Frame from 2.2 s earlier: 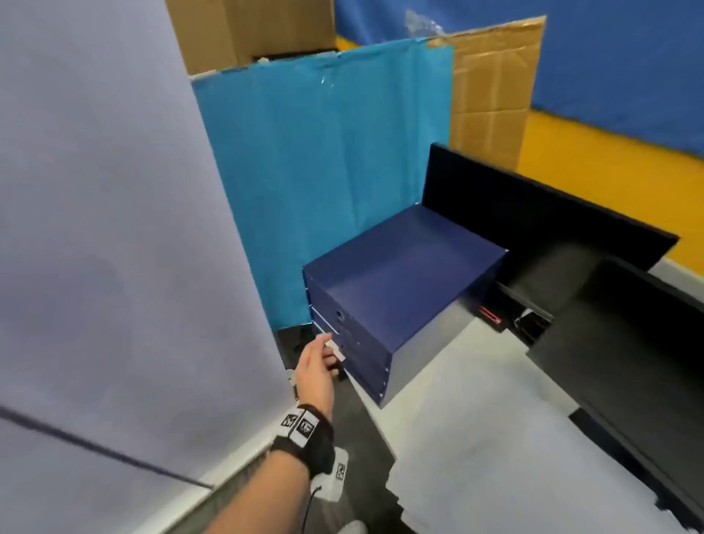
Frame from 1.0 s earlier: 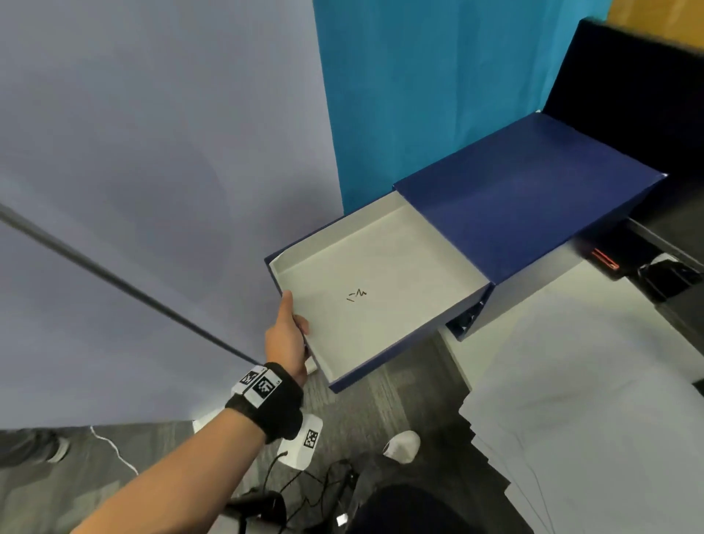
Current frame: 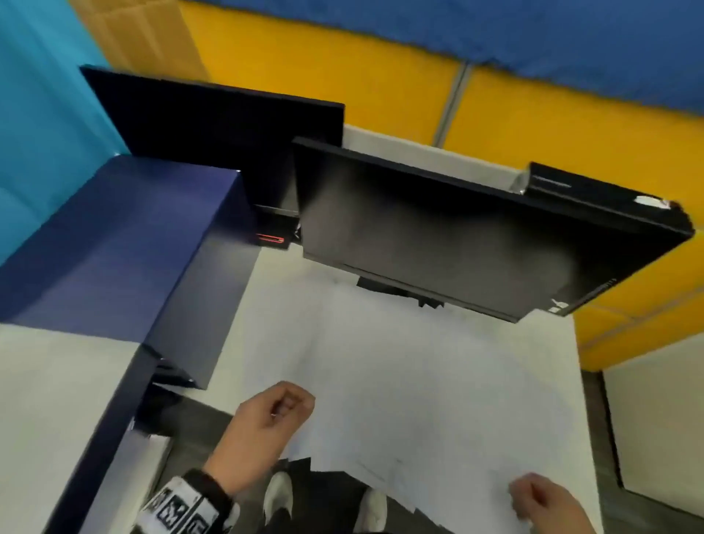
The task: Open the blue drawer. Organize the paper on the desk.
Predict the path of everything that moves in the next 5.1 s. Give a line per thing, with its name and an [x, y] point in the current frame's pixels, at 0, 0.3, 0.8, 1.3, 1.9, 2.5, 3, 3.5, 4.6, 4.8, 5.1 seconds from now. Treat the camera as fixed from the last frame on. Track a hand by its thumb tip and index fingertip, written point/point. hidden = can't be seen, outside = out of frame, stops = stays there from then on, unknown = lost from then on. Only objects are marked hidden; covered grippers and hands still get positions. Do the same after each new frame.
stack of white paper sheets: [401, 396] [401, 396] [400, 403] [388, 395] [373, 388] [374, 387] [362, 388] [360, 384] [363, 387] stops

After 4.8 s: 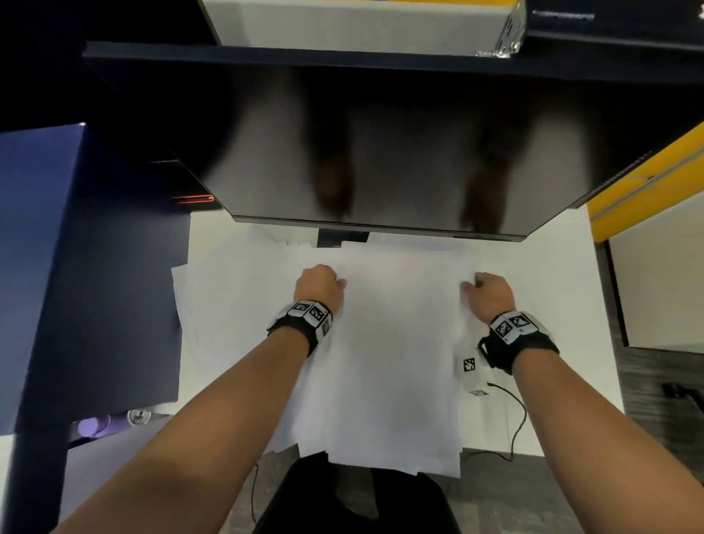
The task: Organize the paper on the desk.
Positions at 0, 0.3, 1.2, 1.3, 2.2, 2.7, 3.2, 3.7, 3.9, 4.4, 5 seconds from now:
stack of white paper sheets: [352, 347] [354, 350] [344, 346] [347, 346] [359, 350] [360, 344] [347, 353] [354, 357] [355, 357] [349, 359] [348, 361]
left hand: [342, 281]/[332, 291] [355, 285]/[343, 289] [283, 312]/[250, 311] [272, 309]/[259, 313] [320, 345]/[309, 357] [322, 311]/[315, 324] [250, 322]/[219, 329] [261, 306]/[233, 301] [285, 315]/[272, 323] [271, 341]/[239, 338] [261, 302]/[231, 300]
right hand: [463, 285]/[468, 300] [454, 282]/[458, 276] [435, 308]/[454, 293] [445, 312]/[468, 298] [430, 346]/[447, 334] [427, 289]/[441, 284] [444, 313]/[460, 305] [431, 325]/[446, 312] [434, 325]/[452, 317] [438, 347]/[448, 343] [443, 304]/[460, 299]

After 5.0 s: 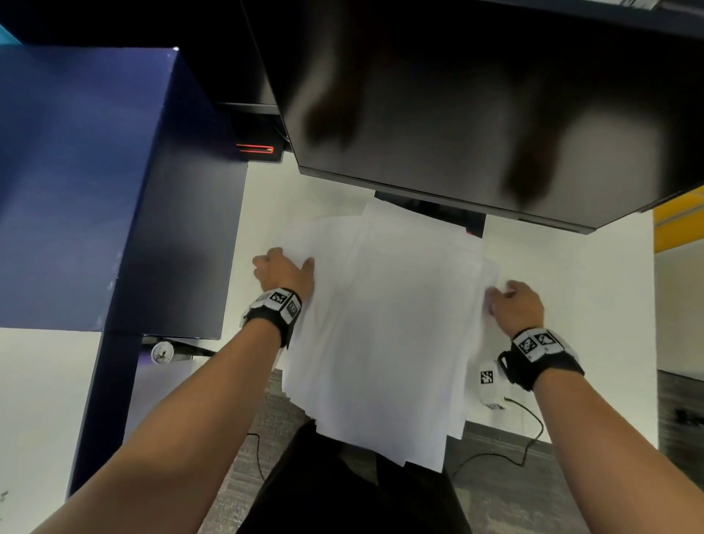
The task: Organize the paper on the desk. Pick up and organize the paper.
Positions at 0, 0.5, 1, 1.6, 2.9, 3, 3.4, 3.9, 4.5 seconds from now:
stack of white paper sheets: [387, 328] [379, 339] [385, 337] [386, 337] [388, 343] [387, 342] [388, 348] [403, 331] [520, 195]
left hand: [311, 257]/[280, 252] [316, 245]/[305, 252] [338, 242]/[335, 257] [335, 249]/[341, 269] [351, 292]/[315, 291] [369, 286]/[321, 278] [381, 300]/[345, 293] [372, 301]/[369, 289] [397, 211]/[401, 182]
right hand: [491, 288]/[506, 285] [466, 283]/[474, 285] [456, 271]/[468, 264] [468, 295]/[472, 296] [467, 320]/[483, 326] [443, 310]/[476, 316] [416, 315]/[438, 314] [441, 316]/[452, 295] [565, 248]/[603, 230]

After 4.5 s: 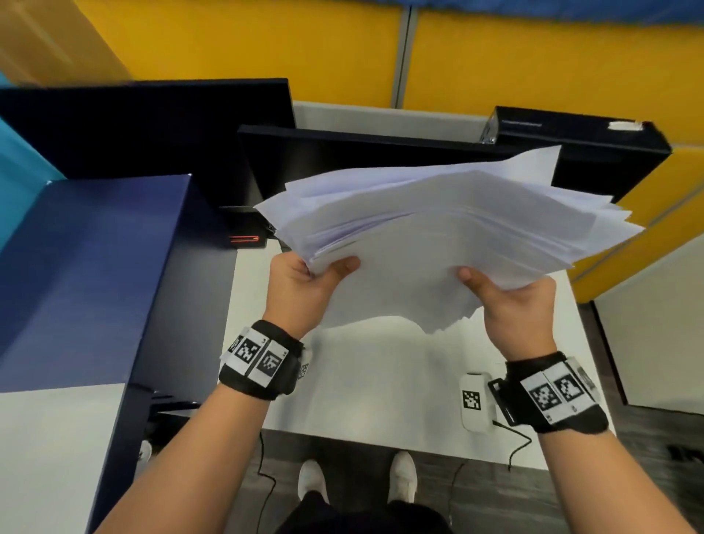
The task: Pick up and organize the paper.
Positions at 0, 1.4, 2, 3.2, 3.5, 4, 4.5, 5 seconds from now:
stack of white paper sheets: [424, 242] [412, 307] [408, 311] [409, 289] [411, 294] [411, 289] [410, 297] [401, 291]
left hand: [352, 261]/[350, 241] [362, 261]/[352, 259] [368, 249]/[357, 245] [383, 282]/[358, 263] [358, 236]/[357, 250] [379, 264]/[358, 245] [383, 299]/[364, 276] [404, 277]/[393, 271]
right hand: [461, 273]/[474, 257] [467, 276]/[469, 272] [485, 265]/[482, 263] [432, 300]/[445, 287] [465, 249]/[465, 263] [442, 286]/[459, 258] [435, 302]/[447, 279] [446, 293]/[447, 276]

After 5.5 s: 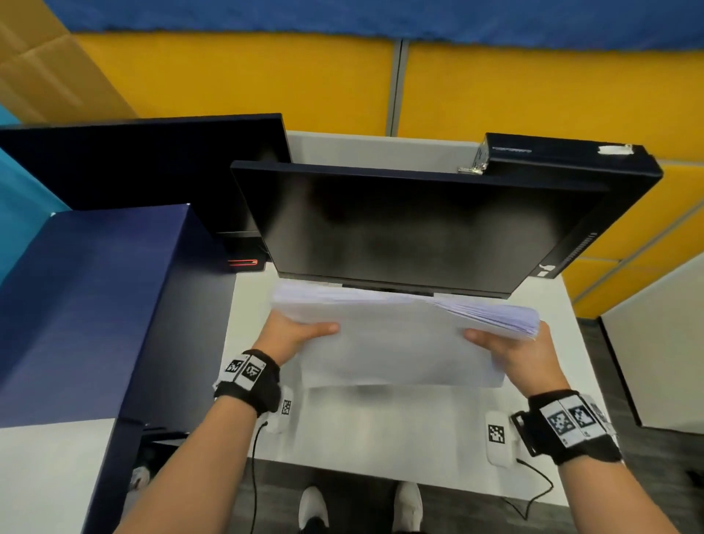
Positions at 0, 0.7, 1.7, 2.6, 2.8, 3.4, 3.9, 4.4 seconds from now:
stack of white paper sheets: [401, 334] [410, 336] [408, 326] [413, 331] [417, 330] [414, 313] [421, 328] [425, 334]
left hand: [336, 329]/[322, 290] [347, 340]/[338, 327] [339, 310]/[326, 292] [351, 335]/[342, 324] [355, 326]/[348, 315] [393, 282]/[387, 273] [372, 346]/[366, 340] [364, 345]/[368, 335]
right hand: [466, 335]/[478, 320] [465, 351]/[471, 347] [498, 313]/[486, 323] [467, 341]/[476, 342] [470, 348]/[478, 343] [446, 316]/[448, 328] [459, 331]/[459, 332] [468, 322]/[470, 316]

